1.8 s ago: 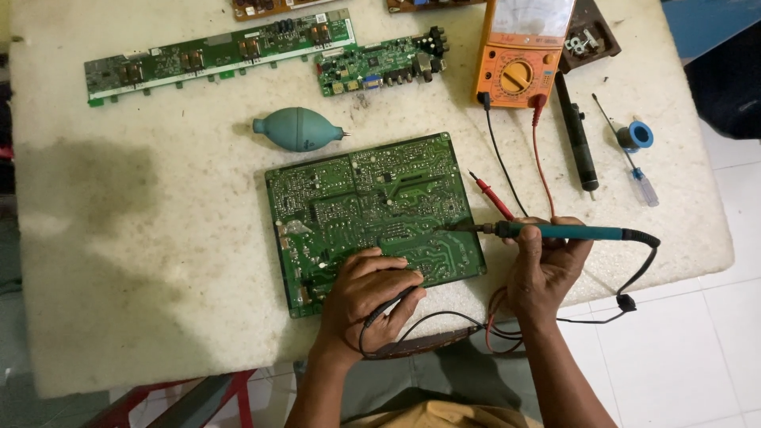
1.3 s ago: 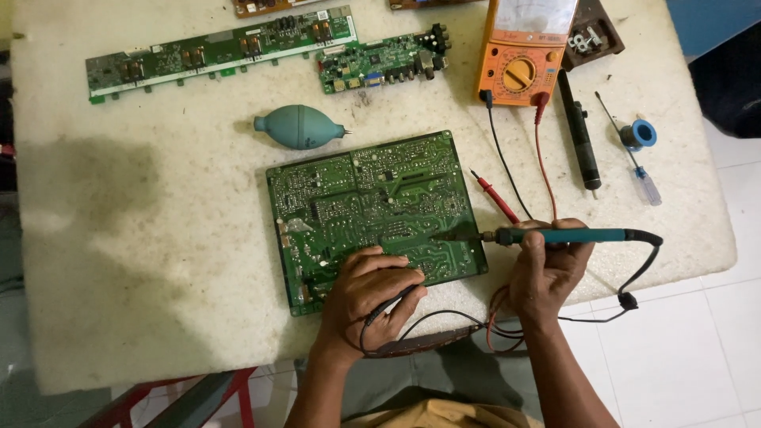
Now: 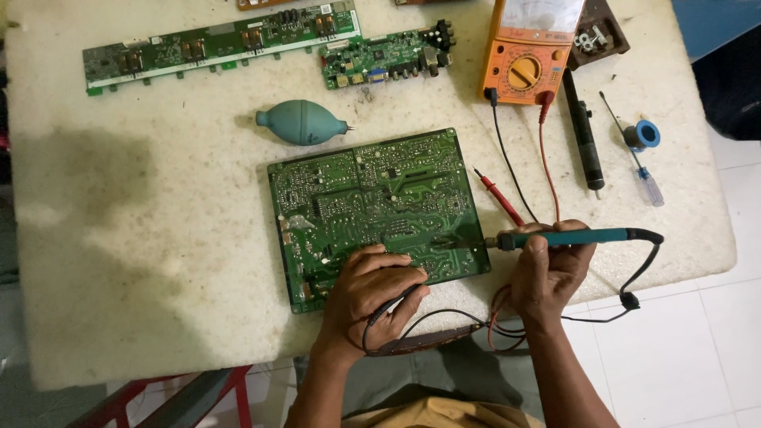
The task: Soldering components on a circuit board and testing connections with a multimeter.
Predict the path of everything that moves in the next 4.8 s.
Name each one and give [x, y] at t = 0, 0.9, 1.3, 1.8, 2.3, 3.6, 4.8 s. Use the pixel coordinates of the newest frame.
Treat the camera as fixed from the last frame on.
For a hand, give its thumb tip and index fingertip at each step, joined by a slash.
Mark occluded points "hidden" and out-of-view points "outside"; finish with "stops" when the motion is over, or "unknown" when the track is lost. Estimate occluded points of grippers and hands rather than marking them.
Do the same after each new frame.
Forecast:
teal soldering iron: [559, 238] [557, 234] [545, 231] [545, 231] [545, 230] [542, 233] [539, 229]
right hand: [536, 239]/[555, 227] [533, 233]/[554, 223] [522, 230]/[545, 218] [523, 229]/[543, 220] [525, 228]/[544, 218] [517, 230]/[537, 220] [514, 226]/[536, 217]

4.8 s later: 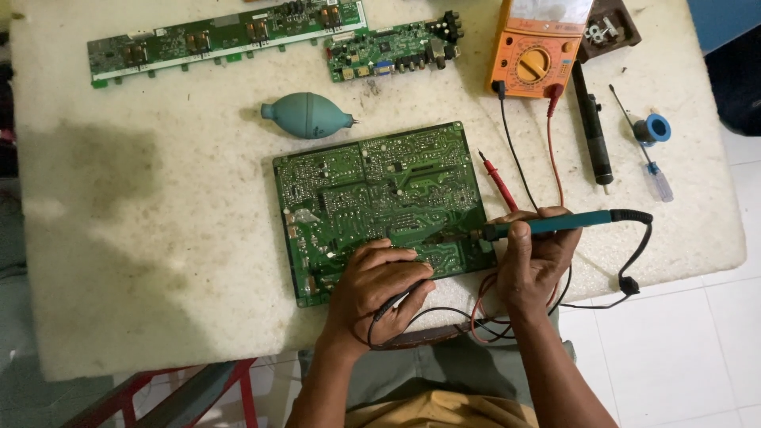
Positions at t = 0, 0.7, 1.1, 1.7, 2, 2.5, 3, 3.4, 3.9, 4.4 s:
right hand: [521, 222]/[544, 213] [539, 224]/[557, 216] [530, 222]/[553, 213] [531, 222]/[547, 213] [528, 223]/[545, 217] [525, 219]/[542, 210] [533, 222]/[550, 215] [537, 218]/[555, 212] stops

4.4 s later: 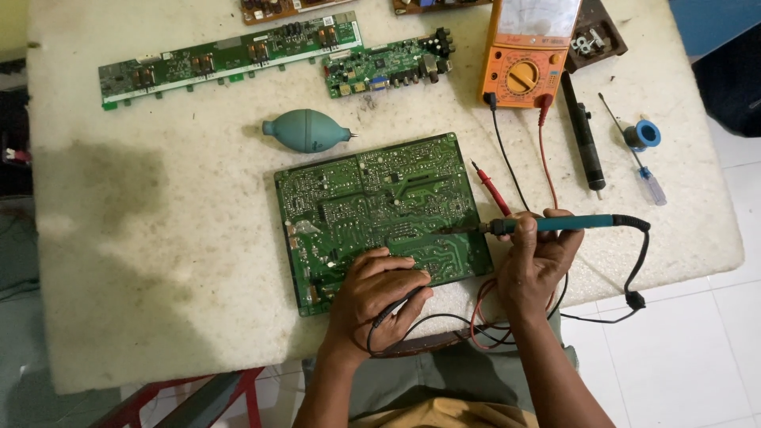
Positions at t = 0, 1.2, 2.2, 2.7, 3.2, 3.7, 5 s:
teal soldering iron: [549, 224] [550, 223] outside outside [639, 12] [646, 28] [646, 28]
red multimeter probe: [492, 190] [492, 190] [492, 190] [492, 190] [492, 190] [515, 198] [560, 212]
black multimeter probe: [396, 304] [396, 304] [397, 301] [394, 304] [392, 307] [395, 311] [374, 292]
left hand: [427, 293]/[427, 279] [429, 293]/[428, 279] [425, 293]/[422, 276] [423, 284]/[422, 280] [430, 289]/[427, 275] [431, 293]/[428, 284] [404, 277]/[407, 264]
right hand: [528, 221]/[545, 216] [530, 220]/[547, 217] [732, 167]/[745, 177] outside [611, 13]/[606, 25] [512, 215]/[515, 192] [583, 218]/[565, 199]

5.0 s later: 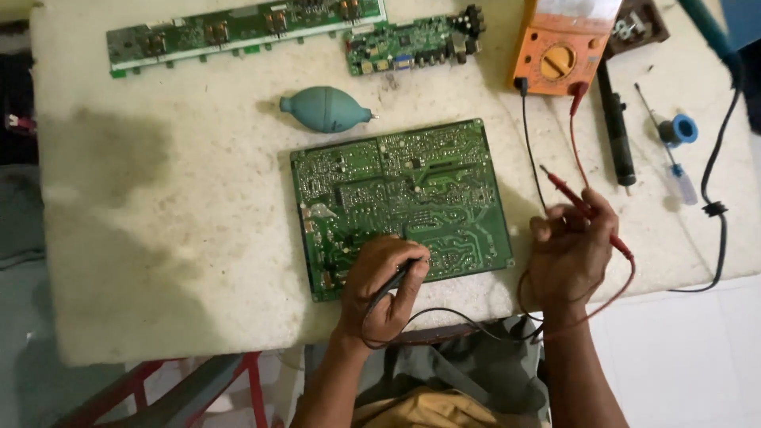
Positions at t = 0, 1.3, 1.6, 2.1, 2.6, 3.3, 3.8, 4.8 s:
red multimeter probe: [583, 207] [538, 229] [553, 222] [516, 276] [503, 274] stops
black multimeter probe: [392, 281] [307, 257] [336, 232] [414, 240] [410, 244] [410, 246] [408, 245] [412, 240]
large green circuit board: [401, 208] [418, 196] [428, 184] stops
teal rubber air blower: [325, 109] [325, 109] [326, 81] [333, 63] stops
left hand: [424, 267]/[427, 253] [310, 234]/[316, 208] [353, 212]/[349, 192] [450, 232]/[448, 219] stops
right hand: [610, 213]/[591, 193] [511, 226]/[526, 210] [536, 216]/[537, 195] [491, 259]/[503, 253] [476, 257]/[485, 256] stops

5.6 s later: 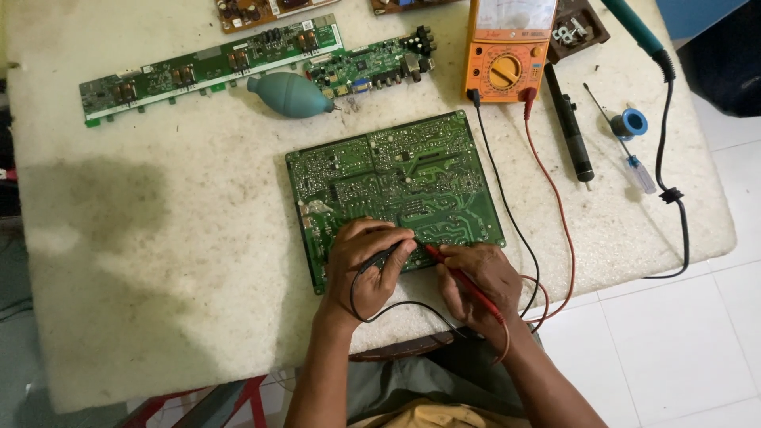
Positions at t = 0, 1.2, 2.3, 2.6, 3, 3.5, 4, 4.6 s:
red multimeter probe: [466, 282] [479, 281] [478, 281] [478, 283] [474, 282] [473, 282] [474, 282] [482, 286]
black multimeter probe: [379, 256] [387, 257] [385, 257] [389, 230] stops
left hand: [408, 242]/[412, 237] [416, 244]/[416, 233] [415, 244]/[416, 234] [426, 225]/[429, 218] stops
right hand: [439, 270]/[442, 265] [455, 265]/[462, 266] [456, 262]/[461, 265] [452, 289]/[459, 269] [458, 311]/[455, 268] [443, 275]/[446, 268] [447, 274]/[452, 265] [457, 269]/[464, 270]

